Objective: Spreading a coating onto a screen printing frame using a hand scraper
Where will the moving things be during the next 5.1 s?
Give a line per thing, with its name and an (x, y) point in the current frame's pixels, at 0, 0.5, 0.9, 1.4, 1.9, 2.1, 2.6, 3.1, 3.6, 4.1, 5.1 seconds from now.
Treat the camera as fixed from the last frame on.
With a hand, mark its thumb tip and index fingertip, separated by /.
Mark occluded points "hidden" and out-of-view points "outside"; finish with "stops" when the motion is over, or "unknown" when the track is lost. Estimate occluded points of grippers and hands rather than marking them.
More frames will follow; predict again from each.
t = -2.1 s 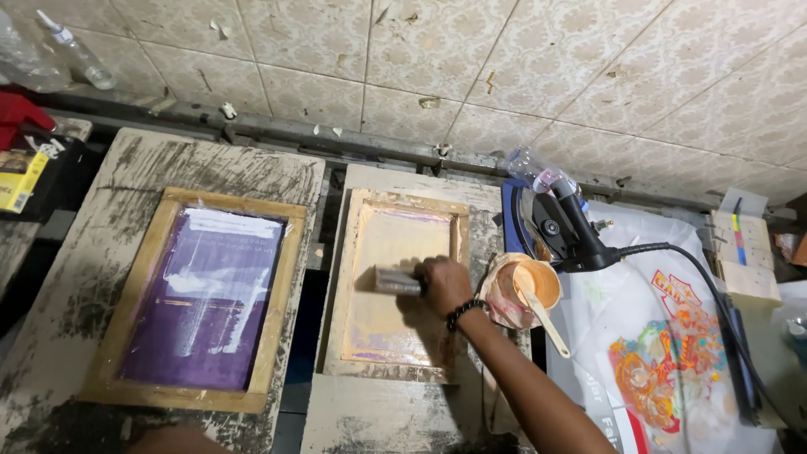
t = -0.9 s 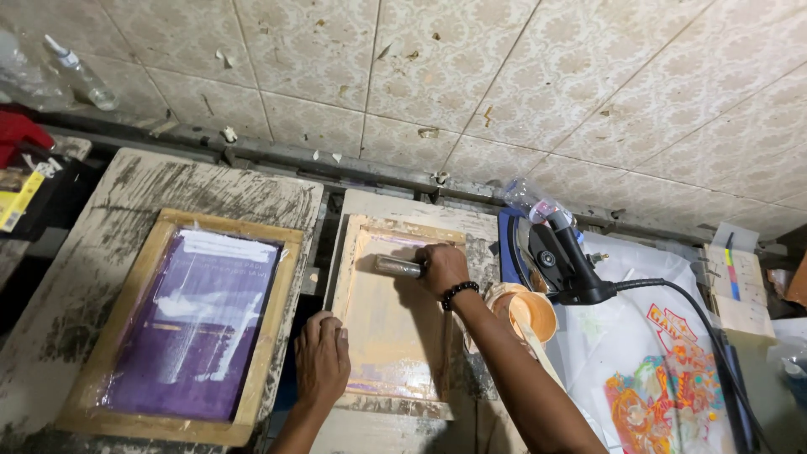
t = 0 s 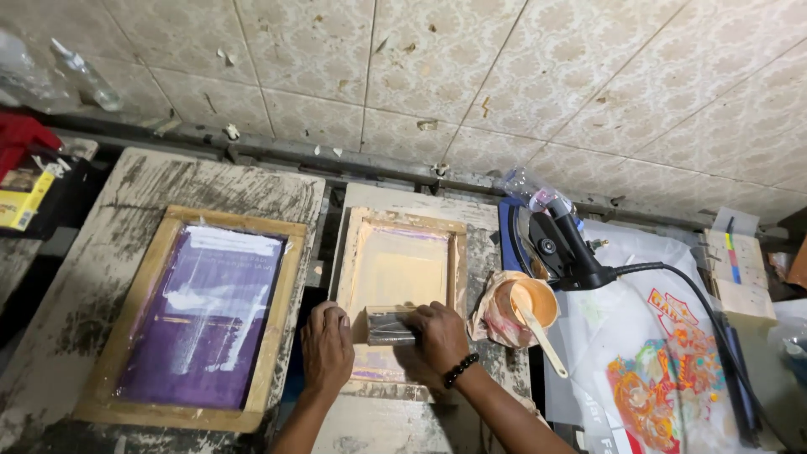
metal hand scraper: (396, 327) (388, 262) (392, 347) (393, 330) (405, 271) (401, 332) (436, 322) (436, 329) (442, 337) (443, 338) (472, 303)
wooden screen frame with peach coating: (398, 303) (402, 306) (400, 302) (401, 303) (400, 301) (398, 302) (399, 308) (397, 304) (395, 303) (397, 304) (410, 282)
left hand: (341, 323)/(345, 323) (339, 317)/(344, 319) (336, 319)/(340, 318) (339, 319)/(343, 322) (338, 319)/(342, 321) (338, 317)/(341, 319) (333, 322)/(340, 328) (342, 340)/(344, 334) (338, 365)/(320, 336) (339, 374)/(323, 348) (332, 317)/(334, 298)
right hand: (413, 320)/(404, 315) (405, 253)/(401, 255) (397, 341)/(401, 334) (410, 323)/(402, 318) (422, 268)/(424, 271) (416, 325)/(413, 325) (443, 325)/(452, 314) (433, 328)/(465, 312) (450, 358)/(476, 347) (450, 364)/(473, 364) (472, 328)/(489, 347)

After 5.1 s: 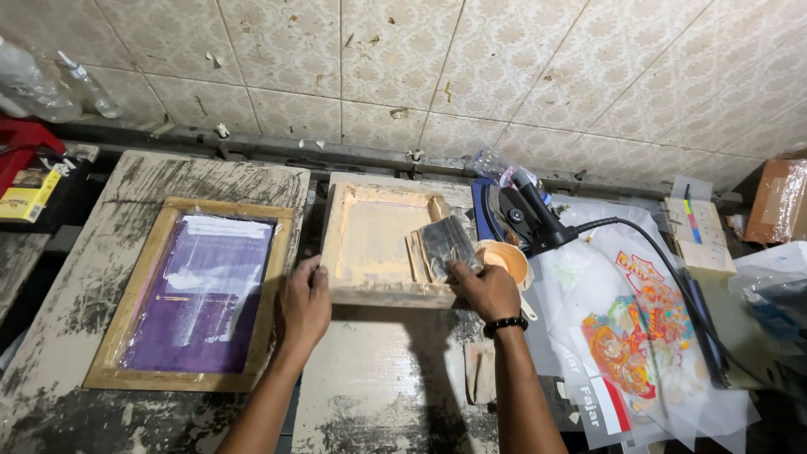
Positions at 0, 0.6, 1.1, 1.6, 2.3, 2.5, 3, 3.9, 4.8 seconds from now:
metal hand scraper: (443, 250) (426, 299) (422, 298) (408, 227) (386, 226) (381, 215) (383, 282) (390, 237) (385, 286)
wooden screen frame with peach coating: (390, 243) (383, 271) stops
left hand: (319, 267)/(320, 256) (323, 335)/(315, 316) (336, 283)/(325, 263) (334, 282)/(327, 264) stops
right hand: (442, 268)/(462, 291) (431, 325)/(457, 326) (422, 303)/(452, 298) (415, 247)/(417, 234) (402, 222)/(395, 222) (396, 218)/(385, 209) (398, 272)/(389, 270) (408, 236)/(402, 235) (401, 277)/(389, 271)

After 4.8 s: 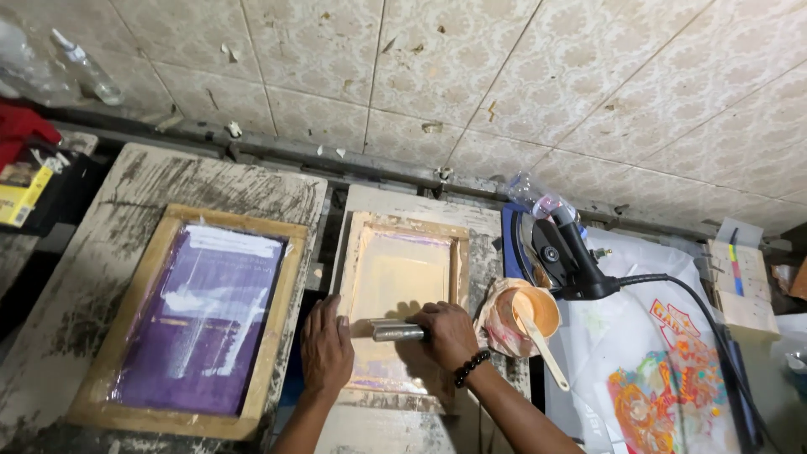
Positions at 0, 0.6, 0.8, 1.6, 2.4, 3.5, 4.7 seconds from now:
metal hand scraper: (402, 330) (387, 346) (396, 359) (407, 248) (402, 274) (390, 361) (404, 349)
right hand: (421, 322)/(408, 314) (401, 335)/(395, 331) (411, 359)/(402, 346) (423, 251)/(417, 247) (416, 283)/(412, 280) (403, 348)/(398, 345) (419, 341)/(414, 342)

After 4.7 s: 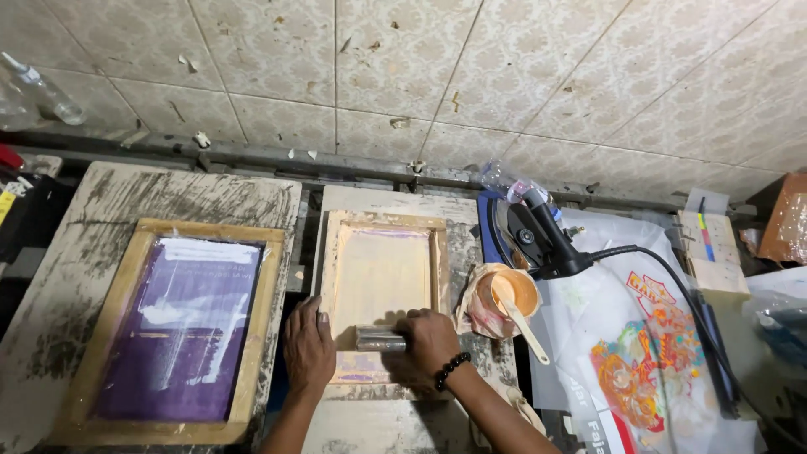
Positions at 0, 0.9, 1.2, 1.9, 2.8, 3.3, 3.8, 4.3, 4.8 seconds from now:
metal hand scraper: (386, 339) (388, 249) (390, 276) (385, 281) (366, 291) (372, 269) (384, 258) (385, 331) (376, 270)
right hand: (401, 330)/(396, 331) (408, 244)/(398, 244) (407, 270)/(403, 271) (402, 282)/(396, 282) (384, 286)/(380, 289) (387, 269)/(380, 264) (405, 254)/(392, 250) (399, 324)/(395, 321) (389, 274)/(385, 261)

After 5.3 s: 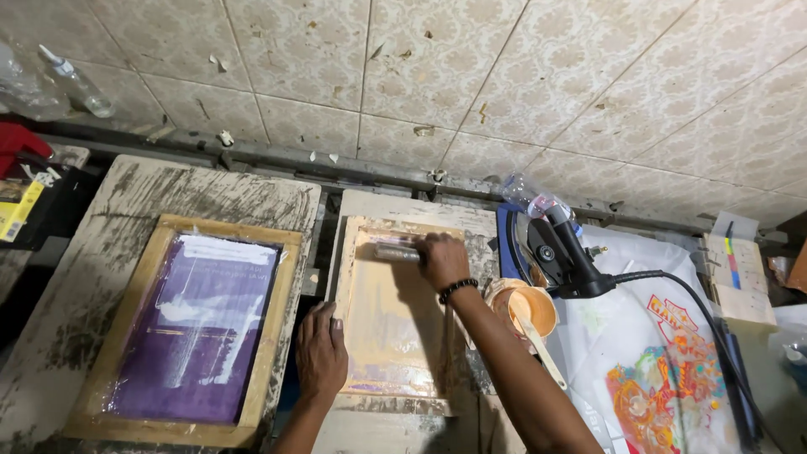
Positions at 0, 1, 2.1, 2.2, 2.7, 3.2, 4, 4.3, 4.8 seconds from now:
metal hand scraper: (401, 253) (390, 283) (385, 371) (391, 354) (392, 340) (404, 280) (391, 300) (398, 338) (397, 256)
right hand: (422, 246)/(408, 245) (404, 286)/(400, 276) (400, 357)/(394, 357) (409, 344)/(395, 340) (413, 334)/(397, 323) (422, 274)/(411, 270) (402, 304)/(395, 289) (418, 342)/(402, 324) (416, 258)/(401, 247)

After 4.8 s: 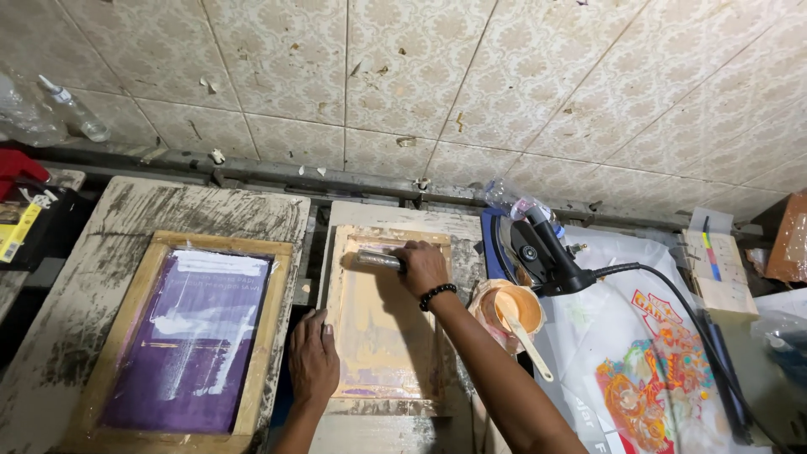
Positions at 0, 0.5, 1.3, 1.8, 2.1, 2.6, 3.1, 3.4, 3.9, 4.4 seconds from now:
metal hand scraper: (385, 259) (377, 343) (389, 305) (393, 314) (386, 357) (383, 327) (372, 278) (375, 362) (385, 309) (393, 252)
right hand: (403, 260)/(388, 250) (392, 336)/(385, 335) (408, 294)/(395, 292) (406, 306)/(400, 304) (404, 356)/(395, 350) (398, 324)/(386, 312) (394, 272)/(380, 265) (389, 357)/(383, 346) (398, 313)/(390, 296) (413, 258)/(400, 244)

